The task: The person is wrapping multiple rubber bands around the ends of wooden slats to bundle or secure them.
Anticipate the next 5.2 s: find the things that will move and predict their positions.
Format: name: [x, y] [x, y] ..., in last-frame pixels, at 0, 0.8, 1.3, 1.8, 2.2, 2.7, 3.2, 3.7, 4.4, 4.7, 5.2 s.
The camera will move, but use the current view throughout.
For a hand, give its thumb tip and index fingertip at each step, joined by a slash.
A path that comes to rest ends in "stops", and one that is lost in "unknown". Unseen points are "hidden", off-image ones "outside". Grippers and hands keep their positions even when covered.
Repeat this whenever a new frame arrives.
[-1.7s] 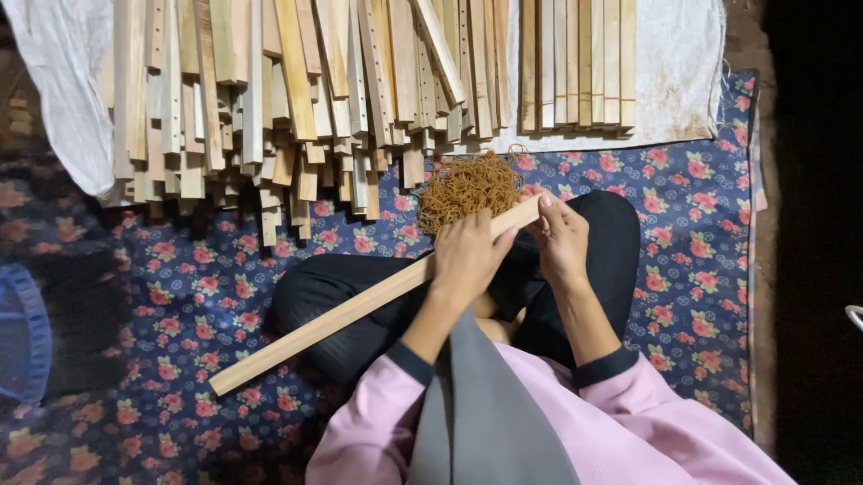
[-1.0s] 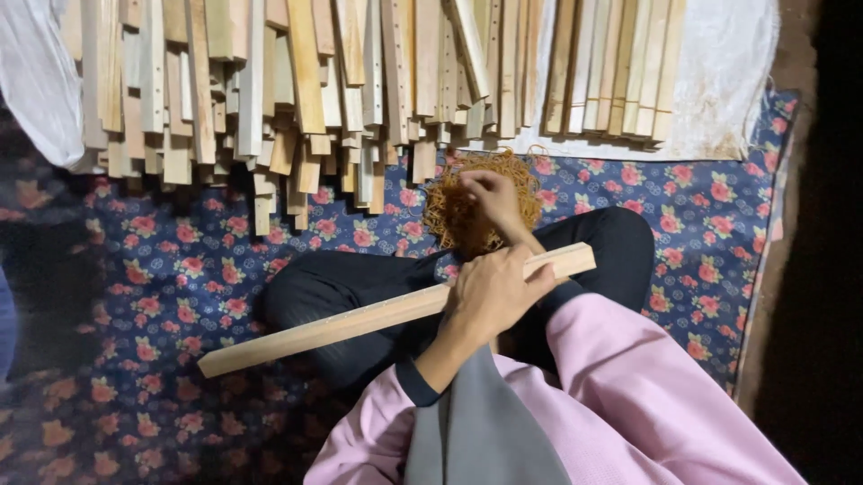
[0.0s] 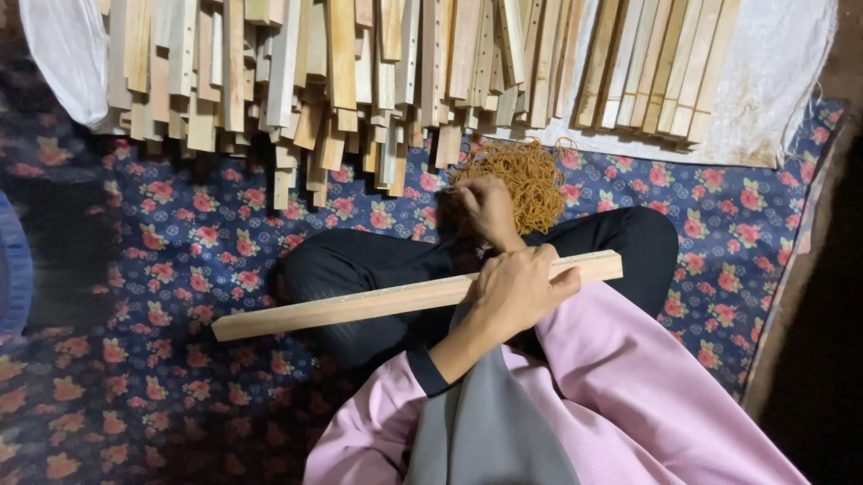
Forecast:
bundle of pale wooden slats: [418, 296] [412, 304] [409, 310] [405, 301] [406, 306] [398, 318] [406, 316] [402, 306] [361, 305] [349, 306] [382, 37]
tan rubber band: hidden hidden hidden [550, 302] [564, 262] [564, 265] [564, 268] [572, 275] hidden hidden hidden
left hand: [575, 274]/[542, 271] [577, 277]/[544, 272] [573, 278]/[552, 277] [563, 240]/[546, 245] [566, 255]/[543, 253] [576, 287]/[553, 284] [574, 276]/[542, 285] [567, 286]/[547, 287] [539, 295]/[520, 285] [537, 299]/[512, 282] [472, 159]/[385, 114]
right hand: [461, 192]/[457, 188] [628, 280]/[638, 208] [588, 288]/[588, 222] [543, 375]/[521, 374] [587, 299]/[603, 273] [577, 263]/[562, 231] [583, 247]/[593, 213] [592, 282]/[594, 246] [540, 312]/[533, 297] [536, 318]/[544, 317] [554, 284]/[523, 286]

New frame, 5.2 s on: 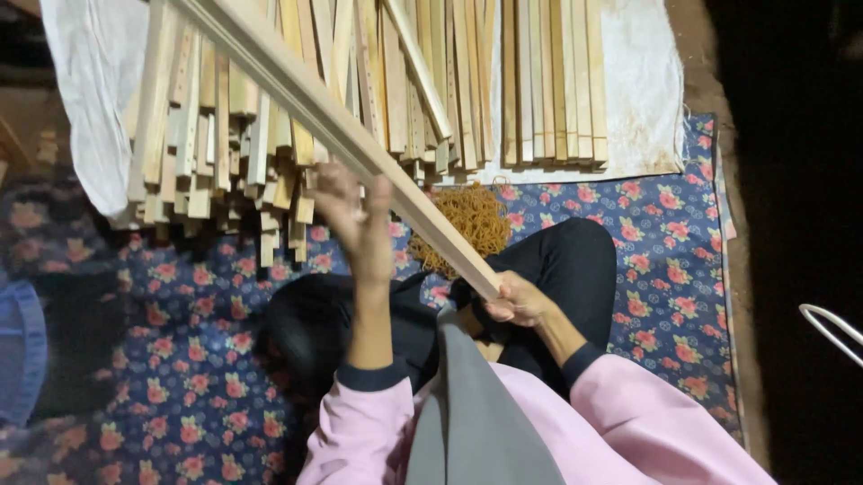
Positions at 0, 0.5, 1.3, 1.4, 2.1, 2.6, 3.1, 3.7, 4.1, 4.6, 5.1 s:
bundle of pale wooden slats: [330, 124] [513, 47] [398, 299] [398, 301] [383, 295] [376, 293] stops
tan rubber band: hidden hidden [271, 402] [269, 401] [260, 398] [257, 397] [253, 398] [252, 399] [258, 401] [255, 400] [248, 399]
left hand: [385, 168]/[326, 155] [480, 193]/[446, 171] [429, 304]/[404, 286] [427, 302]/[403, 287] [455, 255]/[432, 227] [488, 211]/[467, 204] [484, 211]/[467, 203] [490, 212]/[468, 201] [476, 197]/[469, 215] [481, 207]/[471, 222] [479, 199]/[472, 214]
right hand: [502, 283]/[482, 296] [531, 194]/[509, 174] [540, 185]/[542, 174] [537, 186]/[538, 178] [509, 182]/[510, 178] [498, 182]/[501, 175] [501, 174]/[499, 179] [501, 178]/[499, 178] [513, 167]/[507, 176] [502, 208]/[505, 207] [506, 200]/[503, 208]

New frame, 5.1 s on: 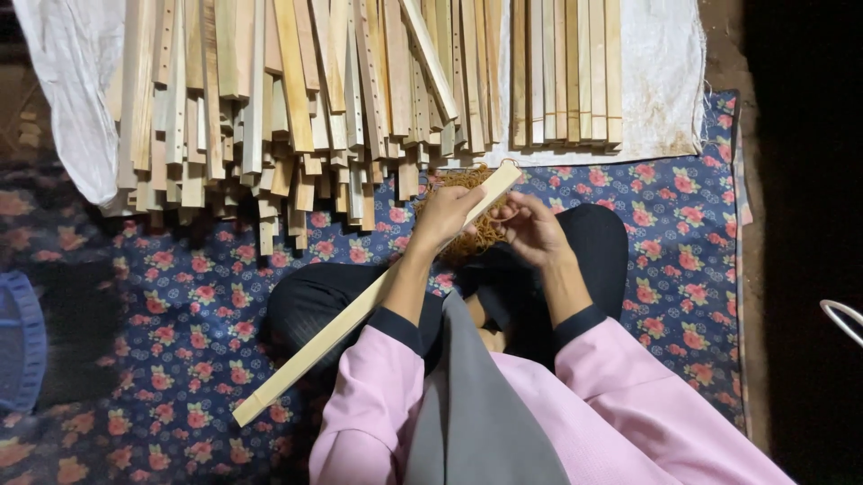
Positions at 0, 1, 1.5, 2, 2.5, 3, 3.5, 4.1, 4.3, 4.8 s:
bundle of pale wooden slats: [378, 292] [375, 300] [372, 294] [370, 305] [316, 183] [483, 77] [531, 33] [528, 27] [530, 27] [524, 10]
tan rubber band: [256, 401] [253, 400] [251, 400] [239, 395] [127, 90] hidden hidden outside outside outside
tan rubber band: [496, 216] [500, 197] [527, 229] [500, 214] hidden hidden hidden hidden hidden hidden
left hand: [488, 191]/[481, 205] [486, 207]/[485, 217] [483, 197]/[479, 213] [497, 219]/[490, 231] [500, 272]/[481, 284] [567, 175]/[555, 140] [555, 187]/[540, 185] [528, 141]/[515, 138] [529, 136]/[513, 132] [528, 120]/[506, 106]
right hand: [517, 191]/[513, 199] [504, 211]/[495, 211] [576, 252]/[576, 207] [526, 209]/[522, 197] [515, 299]/[498, 276] [520, 255]/[516, 247] [533, 213]/[527, 208] [527, 155]/[546, 134] [523, 149]/[544, 125] [511, 147]/[536, 116]

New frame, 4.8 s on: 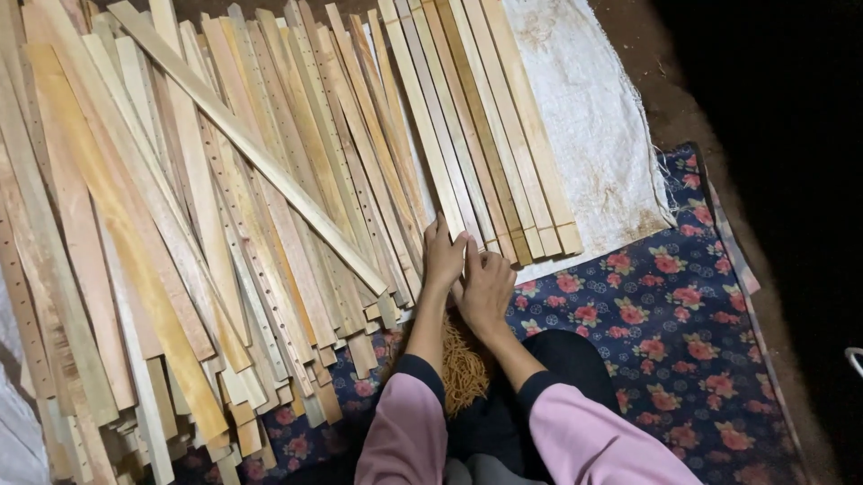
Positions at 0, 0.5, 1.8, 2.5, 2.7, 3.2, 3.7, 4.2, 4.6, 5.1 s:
brown-grained wooden slat: [382, 121] [382, 121] [377, 195] [371, 209] [374, 193] [380, 225] [390, 269] [367, 445] [354, 477] outside
yellowish wooden slat with holes: [398, 105] [398, 105] [398, 105] [406, 117] [403, 114] [396, 179] [406, 248] [395, 415] [372, 443] outside
tan rubber band: [391, 20] [391, 25] [375, 2] [375, 2] [375, 2] [375, 2] [375, 2] hidden hidden hidden
left hand: [465, 233]/[440, 215] [469, 262]/[447, 242] [415, 289]/[408, 270] [409, 304]/[401, 286] [411, 297]/[404, 280] [400, 292]/[402, 282] [428, 343]/[412, 319] outside outside [392, 461]/[375, 446]
right hand: [452, 274]/[469, 239] [461, 272]/[467, 252] [450, 307]/[436, 303] [440, 246]/[437, 249] [432, 230]/[441, 230] [420, 292]/[432, 281] [414, 412]/[428, 387] [447, 331]/[429, 330] [413, 389]/[406, 370] [413, 408]/[417, 383]

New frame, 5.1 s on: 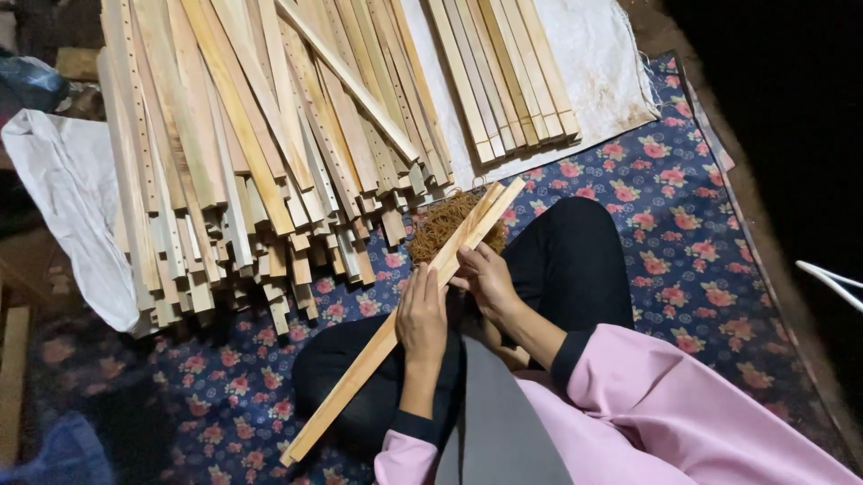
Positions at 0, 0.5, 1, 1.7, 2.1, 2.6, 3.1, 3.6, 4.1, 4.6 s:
brown-grained wooden slat: [392, 323] [400, 318] [408, 306] [410, 302] [410, 304] [409, 307] [421, 306] [420, 309] [406, 322] [384, 327]
yellowish wooden slat with holes: [403, 321] [404, 313] [409, 299] [412, 295] [412, 296] [411, 299] [418, 301] [416, 304] [402, 314] [375, 308]
left hand: [446, 287]/[433, 270] [436, 290]/[423, 273] [437, 285]/[425, 269] [433, 288]/[422, 274] [435, 287]/[423, 274] [435, 291]/[422, 276] [439, 297]/[426, 283] [451, 299]/[426, 275] [494, 223]/[484, 242] [466, 234]/[464, 250]
right hand: [461, 247]/[462, 241] [475, 232]/[468, 232] [469, 234]/[467, 238] [489, 208]/[510, 188] [495, 204]/[510, 185] [491, 205]/[507, 188] [504, 208]/[515, 198] [504, 211]/[513, 202] [504, 225]/[511, 214] [493, 186]/[491, 189]

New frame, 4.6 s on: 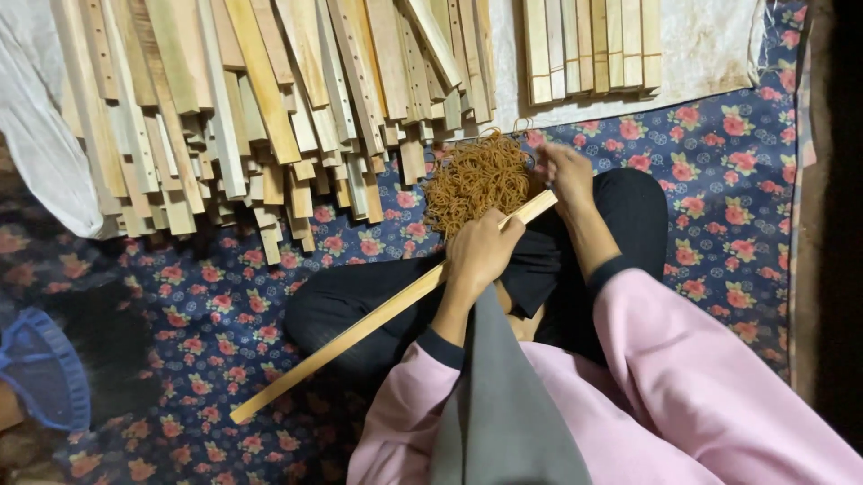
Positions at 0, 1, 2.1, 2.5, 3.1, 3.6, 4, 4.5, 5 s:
brown-grained wooden slat: [396, 306] [378, 316] [375, 328] [374, 325] [373, 322] [373, 333] [377, 324] [309, 325] [226, 224]
yellowish wooden slat with holes: [396, 304] [378, 315] [375, 326] [374, 324] [373, 321] [373, 332] [377, 323] [309, 323] [226, 223]
tan rubber band: hidden hidden [511, 224] [514, 228] [518, 235] [516, 252] [499, 256] [502, 280] hidden
left hand: [517, 220]/[504, 231] [502, 234]/[495, 237] [489, 245]/[496, 211] [493, 239]/[504, 215] [481, 230]/[480, 217] [501, 269]/[508, 253] [490, 272]/[500, 251] [489, 286]/[471, 266] [495, 290]/[475, 259]
right hand: [548, 145]/[544, 146] [531, 190]/[533, 181] [514, 247]/[510, 237] [493, 282]/[484, 282] [587, 247]/[564, 219] [530, 215]/[505, 195] [508, 225]/[482, 221] [516, 290]/[514, 263] [494, 311]/[489, 298]

